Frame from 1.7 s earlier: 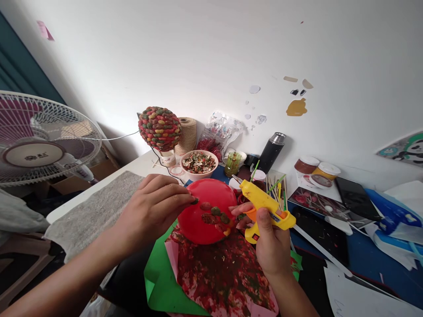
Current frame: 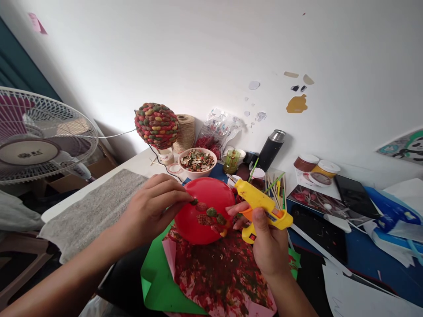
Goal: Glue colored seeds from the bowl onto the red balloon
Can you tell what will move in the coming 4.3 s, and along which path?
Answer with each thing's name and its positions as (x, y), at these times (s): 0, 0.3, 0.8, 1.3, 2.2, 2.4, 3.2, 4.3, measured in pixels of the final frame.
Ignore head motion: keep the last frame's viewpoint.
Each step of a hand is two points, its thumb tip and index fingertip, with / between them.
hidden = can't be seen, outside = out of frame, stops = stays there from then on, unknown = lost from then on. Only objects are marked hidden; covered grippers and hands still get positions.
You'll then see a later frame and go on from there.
yellow hot glue gun: (259, 201) (260, 202) (285, 201) (280, 199) (271, 201) (268, 201) (267, 200) (261, 202)
left hand: (184, 197)/(194, 201) (180, 191)/(190, 195) (187, 153)/(190, 154) (188, 165)/(194, 168) (204, 165)/(203, 166) (203, 164)/(202, 167) (198, 163)/(201, 160) (185, 154)/(184, 151)
right hand: (252, 204)/(234, 212) (252, 204)/(233, 212) (285, 201)/(257, 206) (279, 198)/(254, 205) (264, 201)/(243, 206) (262, 200)/(241, 206) (261, 200)/(243, 205) (252, 205)/(238, 208)

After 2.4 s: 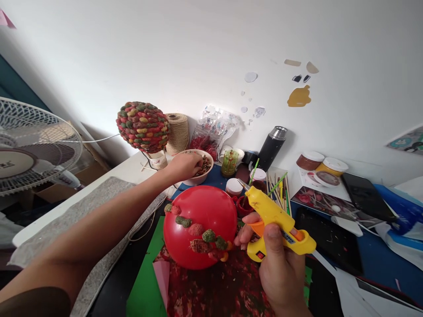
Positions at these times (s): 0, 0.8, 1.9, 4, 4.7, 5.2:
yellow hot glue gun: (275, 217) (273, 215) (266, 216) (263, 206) (259, 208) (258, 207)
pink bowl of colored seeds: (199, 167) (199, 167) (199, 167) (185, 153) stops
left hand: (198, 168)/(198, 170) (193, 166)/(196, 163) (178, 157)/(177, 154) (180, 167)/(181, 167) stops
right hand: (268, 218)/(243, 222) (267, 217)/(245, 219) (256, 220)/(239, 222) (255, 204)/(242, 211) (251, 206)/(239, 212) (251, 207)/(237, 212)

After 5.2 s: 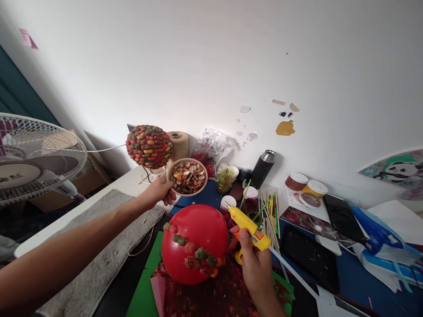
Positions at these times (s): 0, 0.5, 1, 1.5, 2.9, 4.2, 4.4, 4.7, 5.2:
yellow hot glue gun: (247, 226) (247, 227) (247, 227) (246, 227) (246, 228) (264, 228) (268, 228) (273, 229) (265, 231)
left hand: (180, 184)/(179, 184) (181, 186)/(180, 187) (181, 186)/(181, 187) (181, 187)/(181, 189) (176, 180)/(175, 185) (210, 200)/(215, 204) (216, 202)/(221, 203) (214, 202)/(216, 203) (210, 212)/(210, 210)

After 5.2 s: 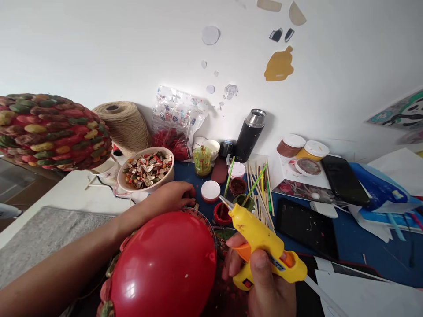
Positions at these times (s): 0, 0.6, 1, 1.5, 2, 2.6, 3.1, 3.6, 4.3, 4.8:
yellow hot glue gun: (260, 239) (252, 240) (248, 241) hidden hidden (247, 231) (236, 236) (265, 233) (249, 261) (258, 264)
red balloon: (163, 266) (163, 266) (163, 266) (163, 266) (163, 266) (163, 266) (157, 291) (164, 269) (167, 272) (165, 284)
left hand: (192, 202)/(192, 200) (193, 201)/(192, 201) (192, 209)/(195, 208) (193, 214)/(194, 215) (184, 185)/(183, 186) (116, 210)/(133, 195) (105, 293)/(136, 227) (126, 275)/(143, 220) (129, 270)/(144, 217) (140, 259)/(150, 223)
right hand: (258, 247)/(225, 246) (244, 249)/(220, 247) (239, 249)/(217, 244) unknown

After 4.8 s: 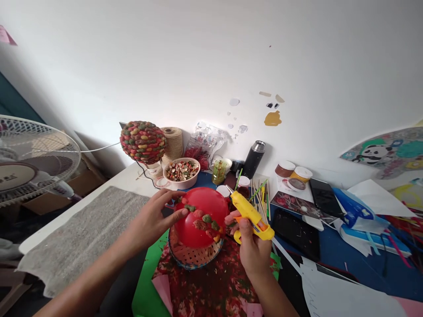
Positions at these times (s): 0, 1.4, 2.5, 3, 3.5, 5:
yellow hot glue gun: (250, 213) (239, 222) (244, 225) (237, 225) (233, 225) (235, 218)
red balloon: (201, 217) (192, 228) (192, 228) (193, 221) (195, 218) (194, 205)
red painted seed shell: hidden hidden (177, 191) (167, 182) (174, 192) (207, 285)
left hand: (188, 205)/(187, 197) (186, 164)/(187, 166) (175, 194)/(177, 192) (168, 184)/(168, 182) (171, 190)/(172, 193) (205, 292)/(211, 293)
right hand: (239, 215)/(228, 216) (227, 220)/(220, 229) (231, 229)/(221, 233) (225, 231)/(215, 229) (221, 233)/(212, 233) (225, 224)/(216, 227)

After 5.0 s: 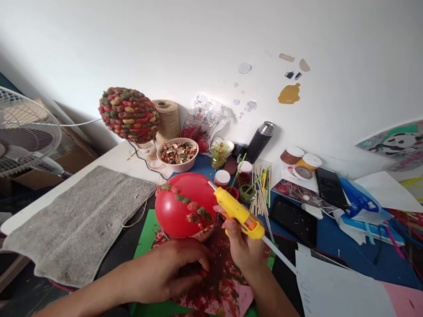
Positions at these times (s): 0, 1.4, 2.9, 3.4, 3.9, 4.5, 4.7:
yellow hot glue gun: (237, 210) (236, 209) (253, 207) (253, 206) (267, 203) (272, 204) (273, 204)
red painted seed shell: (202, 273) (208, 249) (215, 165) (219, 172) (223, 188) (235, 232) (235, 232)
left hand: (201, 281)/(207, 281) (206, 259)/(211, 256) (218, 166)/(210, 159) (220, 173)/(215, 167) (223, 190)/(223, 185) (235, 234)/(243, 234) (236, 234)/(242, 235)
right hand: (225, 218)/(215, 217) (225, 212)/(217, 212) (248, 210)/(226, 207) (248, 208)/(228, 216) (272, 207)/(239, 215) (274, 207)/(241, 198) (275, 207)/(242, 198)

